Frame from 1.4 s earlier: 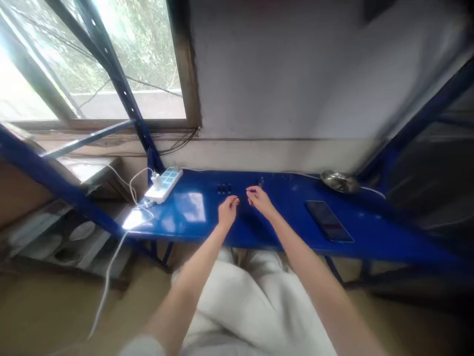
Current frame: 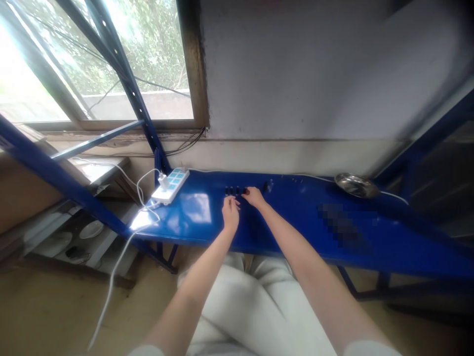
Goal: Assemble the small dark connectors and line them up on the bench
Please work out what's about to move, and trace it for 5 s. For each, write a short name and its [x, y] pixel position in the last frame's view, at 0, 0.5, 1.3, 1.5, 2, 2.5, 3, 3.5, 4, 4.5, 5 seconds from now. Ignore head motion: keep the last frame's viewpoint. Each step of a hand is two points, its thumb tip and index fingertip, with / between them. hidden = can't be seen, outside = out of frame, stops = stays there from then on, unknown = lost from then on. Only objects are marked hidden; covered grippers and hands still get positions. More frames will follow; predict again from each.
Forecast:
small dark connector: hidden hidden hidden hidden hidden hidden [266, 186] [266, 188] [268, 194] [250, 200] [239, 202]
small clear connector cap: hidden hidden hidden hidden [280, 189] [282, 194] [281, 195] [277, 195] [273, 199] [270, 200] [253, 196]
left hand: [232, 200]/[236, 200] [234, 200]/[237, 200] [234, 200]/[238, 200] [235, 200]/[238, 200] [248, 206]/[252, 203] [263, 202]/[268, 185] [264, 190]/[268, 190] [270, 188]/[271, 187] [273, 194]/[275, 193] [255, 198]/[257, 193] [236, 199]/[239, 199]
right hand: [243, 195]/[244, 196] [242, 198]/[243, 194] [268, 192]/[271, 191] [268, 192]/[271, 191] [276, 191]/[275, 190] [277, 199]/[280, 201] [277, 200]/[279, 203] [276, 200]/[277, 203] [272, 201]/[273, 204] [270, 201]/[271, 202] [253, 199]/[253, 199]

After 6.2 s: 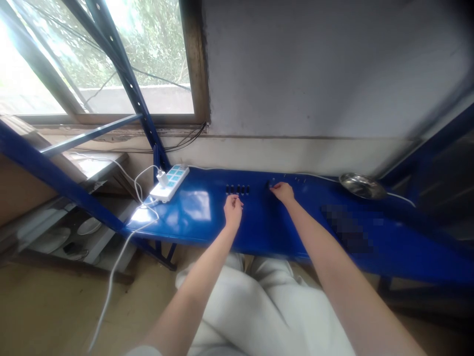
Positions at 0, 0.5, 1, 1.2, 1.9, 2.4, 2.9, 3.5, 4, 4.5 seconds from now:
small dark connector: [267, 186] [267, 184] [258, 191] [255, 197] [253, 200] [253, 200] [253, 200] [255, 200] stops
left hand: [238, 199]/[240, 198] [239, 200]/[240, 198] [246, 203]/[249, 190] [249, 203]/[253, 194] [245, 202]/[245, 199] [246, 202]/[247, 199] [245, 202]/[245, 199] [248, 203]/[251, 196] [253, 206]/[255, 201] [254, 207]/[255, 202]
right hand: [271, 189]/[273, 189] [263, 186]/[267, 186] [257, 190]/[257, 191] [256, 197]/[254, 197] [260, 198]/[257, 196] [260, 200]/[256, 196] [261, 200]/[257, 195] [262, 200]/[258, 195] [259, 203]/[257, 194] [258, 202]/[258, 199]

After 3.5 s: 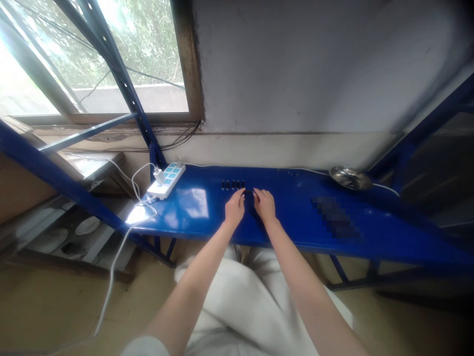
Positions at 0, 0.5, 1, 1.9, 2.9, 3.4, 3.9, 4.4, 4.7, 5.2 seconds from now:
left hand: [243, 197]/[246, 190] [247, 199]/[249, 195] [249, 200]/[250, 195] [238, 193]/[239, 193] [234, 194]/[237, 200] stops
right hand: [256, 194]/[252, 189] [253, 197]/[251, 188] [253, 196]/[252, 193] [247, 190]/[248, 188] [263, 196]/[261, 194] [263, 196]/[260, 194] [262, 196]/[260, 194] [250, 193]/[252, 188] [246, 190]/[249, 189] [250, 187]/[250, 186]

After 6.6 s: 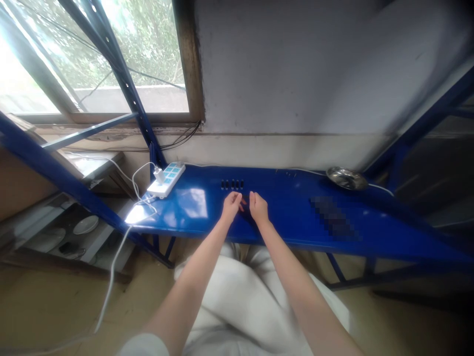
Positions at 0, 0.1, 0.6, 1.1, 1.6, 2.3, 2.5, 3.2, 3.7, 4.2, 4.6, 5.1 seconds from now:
small dark connector: [245, 201] [244, 201] [243, 200] [245, 200] [244, 200] [244, 199] [238, 196] [241, 198] [242, 198] [260, 181] [260, 175] [260, 178]
right hand: [251, 194]/[249, 203] [250, 194]/[248, 203] [249, 194]/[249, 204] [250, 194]/[250, 204] [251, 193]/[250, 204] [251, 193]/[251, 205] [255, 192]/[254, 203] [243, 198]/[242, 202] [241, 200]/[238, 200] [257, 181]/[259, 186] [258, 179]/[259, 180] [260, 182]/[259, 181]

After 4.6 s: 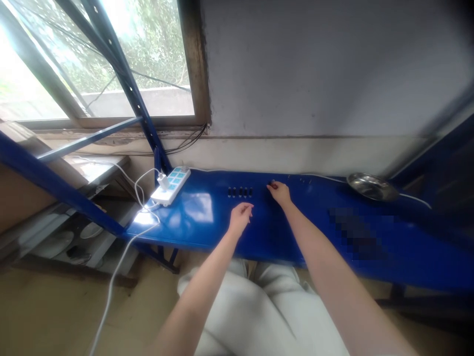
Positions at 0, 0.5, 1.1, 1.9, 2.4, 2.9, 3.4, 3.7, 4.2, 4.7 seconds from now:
small dark connector: [251, 192] [251, 192] [251, 192] [251, 194] [251, 194] [258, 199] [254, 206] [255, 209] [253, 210] [244, 208]
left hand: [250, 208]/[254, 207] [251, 208]/[255, 208] [250, 208]/[254, 208] [248, 207]/[251, 208] [248, 208]/[251, 207] [249, 205]/[251, 205] [253, 208]/[253, 205] [251, 207]/[252, 208] [253, 209]/[253, 206] [242, 203]/[244, 207]
right hand: [268, 186]/[269, 188] [270, 189]/[269, 188] [275, 192]/[274, 188] [248, 197]/[249, 193] [251, 196]/[249, 194] [261, 201]/[256, 193] [262, 207]/[252, 201] [265, 205]/[260, 195] [264, 202]/[261, 212] [267, 202]/[263, 212]

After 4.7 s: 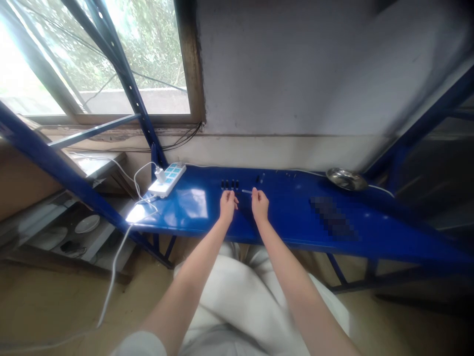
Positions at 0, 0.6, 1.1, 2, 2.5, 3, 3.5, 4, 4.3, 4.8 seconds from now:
small dark connector: [236, 196] [237, 196] [237, 198] [254, 188] [259, 180] [258, 180] [258, 180] hidden hidden hidden
small clear connector cap: [247, 192] [240, 194] hidden hidden hidden hidden hidden [263, 179] stops
right hand: [255, 189]/[252, 199] [239, 197]/[236, 198] [238, 201]/[236, 203] [253, 187]/[254, 191] [258, 183]/[259, 185] [257, 184]/[258, 184] [257, 184]/[258, 184] [262, 185]/[262, 185] [261, 184]/[262, 186] [264, 187]/[264, 185]

